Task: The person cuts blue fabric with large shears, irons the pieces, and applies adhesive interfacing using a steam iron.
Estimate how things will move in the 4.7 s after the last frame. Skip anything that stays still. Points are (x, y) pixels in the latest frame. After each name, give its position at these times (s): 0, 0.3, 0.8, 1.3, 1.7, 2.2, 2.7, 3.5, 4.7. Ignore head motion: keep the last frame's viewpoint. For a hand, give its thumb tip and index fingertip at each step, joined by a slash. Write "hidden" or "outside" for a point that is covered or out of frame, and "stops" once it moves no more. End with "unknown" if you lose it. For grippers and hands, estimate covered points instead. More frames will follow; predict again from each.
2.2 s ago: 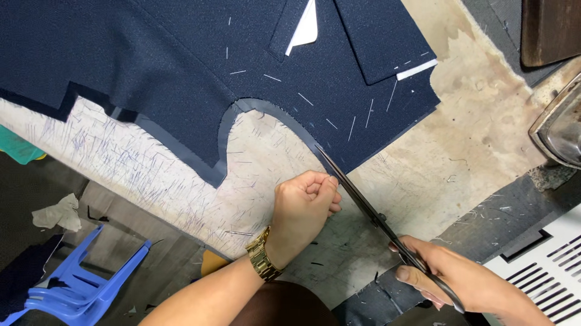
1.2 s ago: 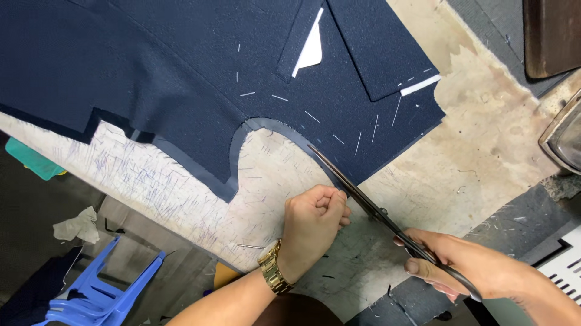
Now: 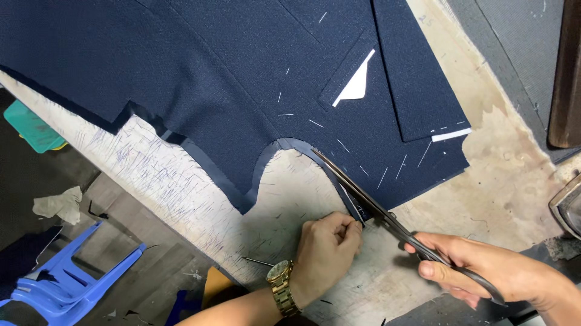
large metal shears: (395, 224) (398, 220) (409, 214) (412, 197) (419, 196) (426, 190) (427, 180) (436, 163) (431, 231)
navy jacket front panel: (218, 77) (218, 79) (217, 82) (218, 83) (218, 83) (220, 84) (219, 83) (216, 82) (210, 35)
trimmed strip of dark lining: (341, 192) (341, 192) (339, 190) (338, 190) (339, 190) (339, 190) (339, 189) (339, 188) (321, 205)
left hand: (358, 224)/(360, 235) (357, 224)/(358, 235) (356, 226)/(356, 236) (355, 227)/(353, 240) (357, 227)/(353, 237) (357, 226)/(354, 237) (356, 227)/(352, 237) (357, 227)/(355, 234) (321, 257)/(325, 265)
right hand: (415, 268)/(415, 276) (426, 264)/(411, 264) (432, 255)/(424, 254) (447, 232)/(435, 232) (461, 227)/(441, 228) (467, 218)/(445, 215) (476, 205)/(456, 204) (486, 200)/(453, 171) (459, 323)/(444, 260)

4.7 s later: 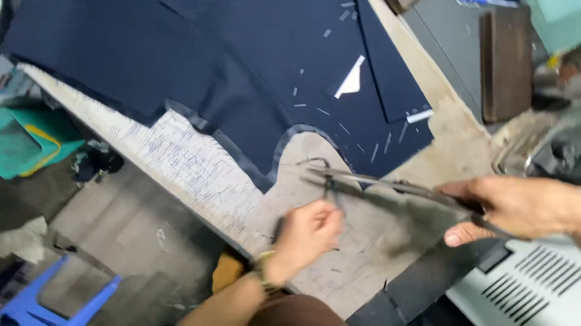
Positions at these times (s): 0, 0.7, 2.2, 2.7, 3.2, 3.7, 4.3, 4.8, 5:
large metal shears: (413, 189) (416, 245) (433, 254) (433, 254) (433, 254) (433, 254) (414, 247) (385, 254) (351, 238)
navy jacket front panel: (222, 63) (222, 63) (265, 43) (255, 36) outside outside (252, 89) stops
left hand: (331, 221)/(335, 228) (333, 187)/(346, 158) outside outside unknown
right hand: (443, 244)/(425, 210) (380, 276)/(404, 270) (391, 249)/(399, 243) (403, 113)/(425, 101) (500, 205)/(502, 205) (229, 204)/(244, 191) (382, 284)/(396, 276) (386, 299)/(377, 282) (364, 275)/(351, 276)

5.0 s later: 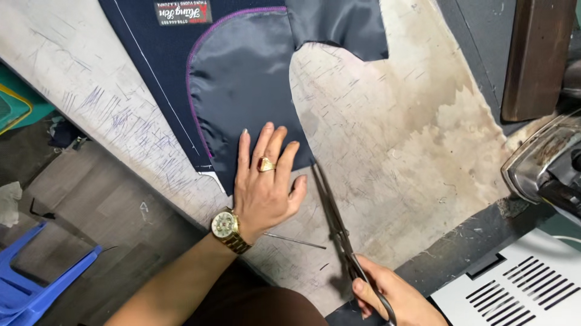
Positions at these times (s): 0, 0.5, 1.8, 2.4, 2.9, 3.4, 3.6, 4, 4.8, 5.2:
large metal shears: (343, 240) (338, 219) (338, 212) (336, 212) (334, 206) (333, 205) (331, 206) (327, 196) (321, 188) (315, 187)
left hand: (302, 170)/(296, 145) (301, 159)/(300, 161) (295, 157)/(298, 159) (297, 156)/(300, 158) (296, 157)/(300, 158) (295, 158)/(299, 158) (293, 158)/(298, 157) (291, 159)/(297, 158) (286, 161)/(293, 159) (281, 160)/(290, 158)
right hand: (353, 283)/(339, 279) (343, 267)/(330, 249) (339, 259)/(340, 255) (335, 260)/(337, 257) (333, 256)/(336, 255) (328, 254)/(331, 254) (329, 256)/(329, 250) (323, 247)/(330, 249) (313, 239)/(317, 236) (308, 241)/(314, 243)

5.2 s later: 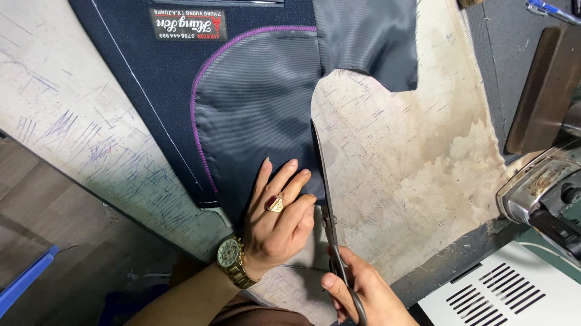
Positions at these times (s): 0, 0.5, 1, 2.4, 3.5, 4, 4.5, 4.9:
large metal shears: (329, 220) (323, 213) (318, 211) (399, 233) (434, 253) stops
navy jacket front panel: (252, 80) (252, 80) (252, 80) (252, 80) (252, 80) outside (198, 106) (205, 104)
left hand: (307, 206)/(313, 200) (303, 207)/(308, 198) (292, 208)/(299, 199) (317, 219)/(325, 204) (155, 131)/(155, 88) outside unknown
right hand: (322, 278)/(324, 274) (311, 269)/(308, 257) (305, 267)/(298, 255) (366, 255)/(356, 250) (320, 279)/(328, 270) (305, 260)/(321, 227) outside (440, 316)/outside

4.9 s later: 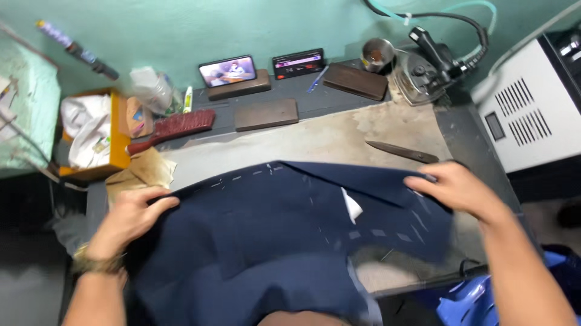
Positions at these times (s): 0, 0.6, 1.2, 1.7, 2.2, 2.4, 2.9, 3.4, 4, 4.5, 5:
navy jacket front panel: (281, 235) (261, 219) (283, 199) (284, 202) (284, 202) (284, 202) (284, 202) (293, 204) (274, 201) (278, 198) (286, 201)
left hand: (175, 203)/(172, 197) (168, 202)/(161, 201) (197, 207)/(186, 194) (265, 237)/(262, 224) (281, 265)/(278, 256) (303, 246)/(305, 233) (271, 260)/(270, 247) (210, 282)/(202, 276) (187, 273)/(195, 270) (203, 291)/(197, 287) (176, 257)/(173, 249)
right hand: (407, 181)/(427, 192) (422, 158)/(424, 148) (390, 154)/(395, 141) (420, 246)/(433, 237) (454, 253)/(463, 246) (405, 236)/(406, 230) (334, 262)/(333, 250) (376, 197)/(370, 197) (264, 265)/(263, 250) (285, 239)/(296, 222) (313, 183)/(310, 183)

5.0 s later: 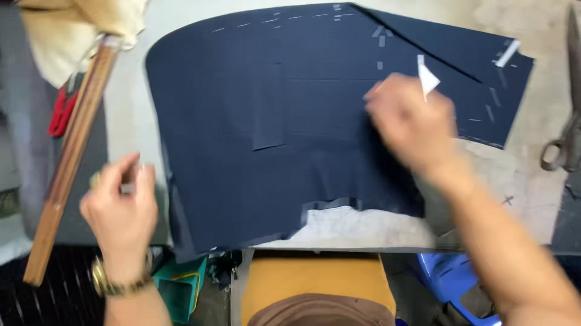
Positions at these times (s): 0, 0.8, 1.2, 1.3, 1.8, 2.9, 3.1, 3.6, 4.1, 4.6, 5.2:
large metal shears: (572, 113) (572, 113) (572, 113) (572, 113) (572, 113) (534, 147) (427, 245) (378, 276) (539, 197) (565, 171) (565, 171)
left hand: (140, 166)/(134, 154) (287, 112)/(282, 101) (311, 180)/(321, 168) (283, 180)/(293, 166) (314, 212)/(321, 196) (273, 207)/(275, 194) (272, 208)/(275, 197) (273, 210)/(277, 198) (266, 194)/(272, 182) (302, 166)/(307, 154) (326, 206)/(331, 189)
right hand: (378, 101)/(372, 99) (422, 117)/(419, 117) (351, 214)/(351, 205) (356, 211)/(358, 202) (370, 218)/(370, 211) (518, 183)/(527, 189) (430, 293)/(422, 282) (379, 313)/(385, 318) (497, 225)/(505, 229) (409, 187)/(404, 176) (350, 222)/(350, 212)

